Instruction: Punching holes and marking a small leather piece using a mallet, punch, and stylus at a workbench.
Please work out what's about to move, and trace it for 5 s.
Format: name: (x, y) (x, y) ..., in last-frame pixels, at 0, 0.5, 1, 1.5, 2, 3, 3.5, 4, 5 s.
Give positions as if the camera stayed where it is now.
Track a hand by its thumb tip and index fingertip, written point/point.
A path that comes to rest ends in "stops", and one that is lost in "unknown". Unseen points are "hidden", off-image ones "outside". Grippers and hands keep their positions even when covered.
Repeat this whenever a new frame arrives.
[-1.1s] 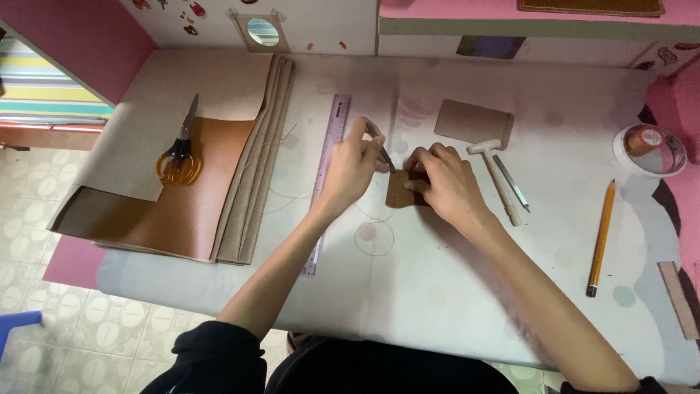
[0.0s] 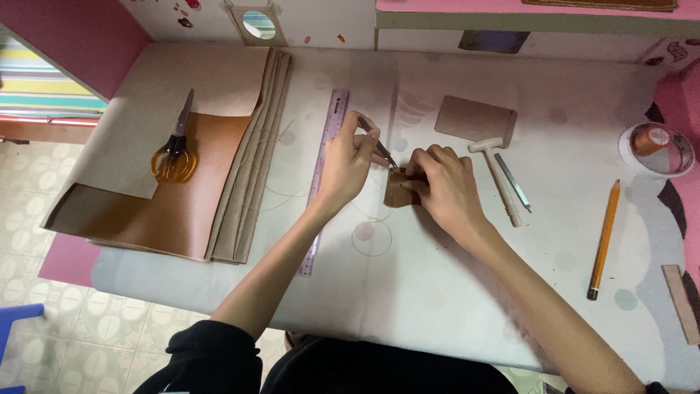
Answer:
left hand: (374, 134)/(377, 131) (380, 137)/(383, 135) (381, 139)/(384, 138) (383, 142)/(383, 140) (390, 142)/(388, 141) (384, 137)/(387, 136) (382, 140)/(385, 140) (386, 138)/(388, 138) (394, 144)/(392, 142)

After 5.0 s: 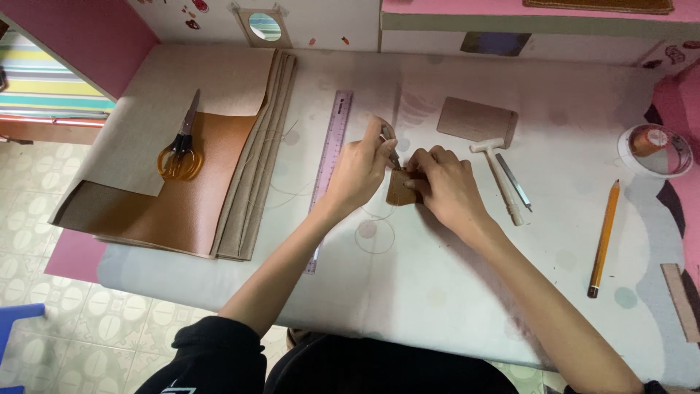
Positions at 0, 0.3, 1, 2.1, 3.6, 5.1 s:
dark metal leather punch: (390, 150) (390, 150) (394, 150) (405, 151) stops
small white mallet: (499, 175) (499, 175) (499, 175) (514, 170) (510, 94) (472, 132)
left hand: (396, 143)/(395, 141) (394, 143)/(394, 141) (403, 147)/(400, 146) (405, 155)/(392, 165) (405, 158)/(398, 165) (403, 158)/(397, 163)
right hand: (410, 181)/(414, 171) (411, 181)/(414, 171) (409, 182)/(412, 176) (514, 184)/(525, 200) (519, 151)/(499, 171) (504, 194)/(491, 199)

